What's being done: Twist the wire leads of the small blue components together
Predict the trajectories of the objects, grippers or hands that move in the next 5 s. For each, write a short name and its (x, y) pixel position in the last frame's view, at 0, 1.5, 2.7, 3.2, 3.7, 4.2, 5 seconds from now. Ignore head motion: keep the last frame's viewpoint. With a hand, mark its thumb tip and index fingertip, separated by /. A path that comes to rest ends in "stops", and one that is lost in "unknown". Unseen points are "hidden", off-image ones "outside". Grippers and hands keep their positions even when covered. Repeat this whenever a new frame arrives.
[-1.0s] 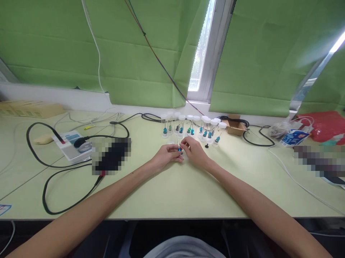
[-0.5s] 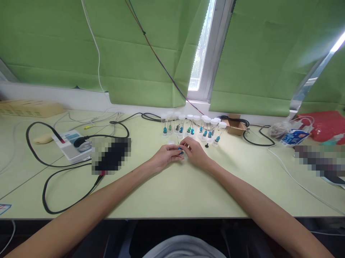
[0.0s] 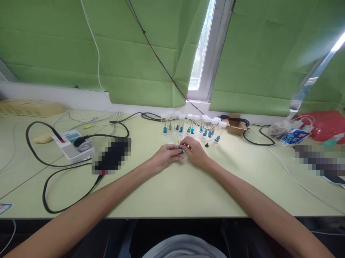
small blue component with wire leads: (181, 150) (179, 148) (179, 149) (178, 148) (174, 139) (161, 128) (161, 131)
left hand: (182, 151)/(184, 150) (180, 149)/(182, 148) (181, 150)/(182, 149) (182, 150)/(182, 150) (178, 142)/(177, 142) (167, 131)/(165, 129) (166, 133)/(165, 131)
right hand: (182, 145)/(181, 148) (181, 146)/(177, 148) (181, 146)/(176, 148) (182, 145)/(178, 147) (183, 146)/(184, 149) (177, 151)/(177, 151) (164, 151)/(162, 152)

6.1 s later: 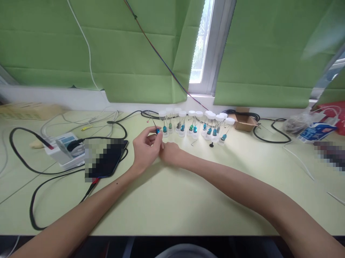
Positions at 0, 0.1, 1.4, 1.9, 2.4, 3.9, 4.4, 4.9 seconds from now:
small blue component with wire leads: (158, 131) (159, 132) (182, 153) stops
left hand: (164, 133)/(162, 130) (165, 135)/(164, 131) (187, 155)/(189, 156) (186, 154)/(189, 153) (187, 156)/(189, 156) (187, 154)/(188, 156) (183, 150)/(185, 155) (183, 151)/(185, 157)
right hand: (163, 154)/(160, 153) (166, 157)/(163, 158) (184, 152)/(188, 158) (184, 151)/(190, 158) (184, 152)/(190, 158) (184, 151)/(187, 157) (180, 156)/(182, 155) (179, 158)/(182, 157)

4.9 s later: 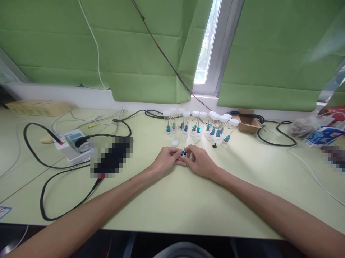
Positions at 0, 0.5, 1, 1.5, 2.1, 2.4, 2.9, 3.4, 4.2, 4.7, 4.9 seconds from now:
left hand: (187, 151)/(188, 156) (182, 150)/(182, 150) (179, 145)/(177, 144) (179, 144)/(176, 151) (182, 145)/(179, 151) (181, 144)/(181, 148) (180, 142)/(179, 155) (182, 144)/(179, 157) (182, 146)/(177, 157) stops

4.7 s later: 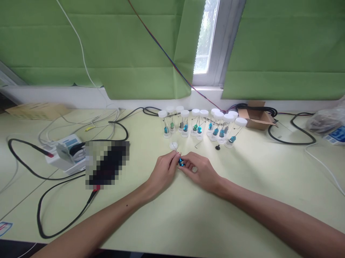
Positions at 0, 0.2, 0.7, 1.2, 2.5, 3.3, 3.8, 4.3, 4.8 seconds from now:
left hand: (180, 155)/(176, 166) (180, 155)/(176, 166) (180, 155)/(175, 166) (180, 153)/(176, 166) (180, 151)/(181, 162) stops
right hand: (181, 168)/(179, 163) (181, 168)/(179, 163) (181, 168)/(178, 163) (180, 167)/(178, 161) (179, 162)/(183, 162) (198, 148)/(197, 149) (200, 147)/(201, 147) (204, 149)/(201, 146) (207, 149)/(204, 150)

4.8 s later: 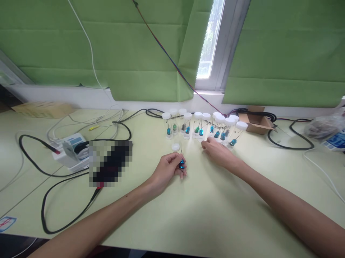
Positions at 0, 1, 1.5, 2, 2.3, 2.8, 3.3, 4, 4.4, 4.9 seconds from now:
left hand: (185, 154)/(184, 164) (184, 152)/(183, 162) (184, 153)/(186, 162) (185, 153)/(184, 163) (185, 153)/(182, 163) (183, 153)/(181, 164) (183, 151)/(181, 163) (182, 152)/(182, 161) (183, 152)/(182, 161) (180, 149)/(181, 161)
right hand: (208, 151)/(205, 152) (188, 152)/(190, 152) (187, 152)/(189, 153) (187, 151)/(189, 154) (186, 152)/(187, 155) (186, 153)/(187, 155) (186, 153)/(187, 156) (187, 152)/(188, 156) (187, 152)/(188, 156) (189, 155)/(189, 159)

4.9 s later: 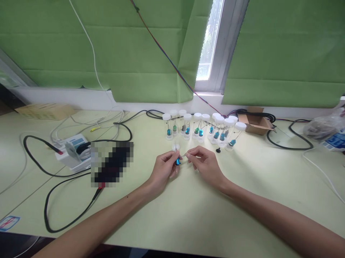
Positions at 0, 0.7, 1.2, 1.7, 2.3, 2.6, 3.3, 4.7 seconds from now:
small blue component with wire leads: (177, 161) (178, 154) stops
left hand: (180, 150)/(181, 161) (185, 155)/(186, 154) (185, 156)/(186, 155) (185, 157)/(186, 159) (184, 155)/(184, 158) (185, 157)/(184, 159) (185, 156)/(185, 158) (184, 154)/(183, 156)
right hand: (188, 155)/(189, 159) (192, 153)/(191, 157) (192, 154)/(191, 157) (191, 154)/(193, 160) (193, 154)/(191, 148) (194, 156)/(188, 155) (194, 156)/(190, 157) (192, 155)/(188, 152)

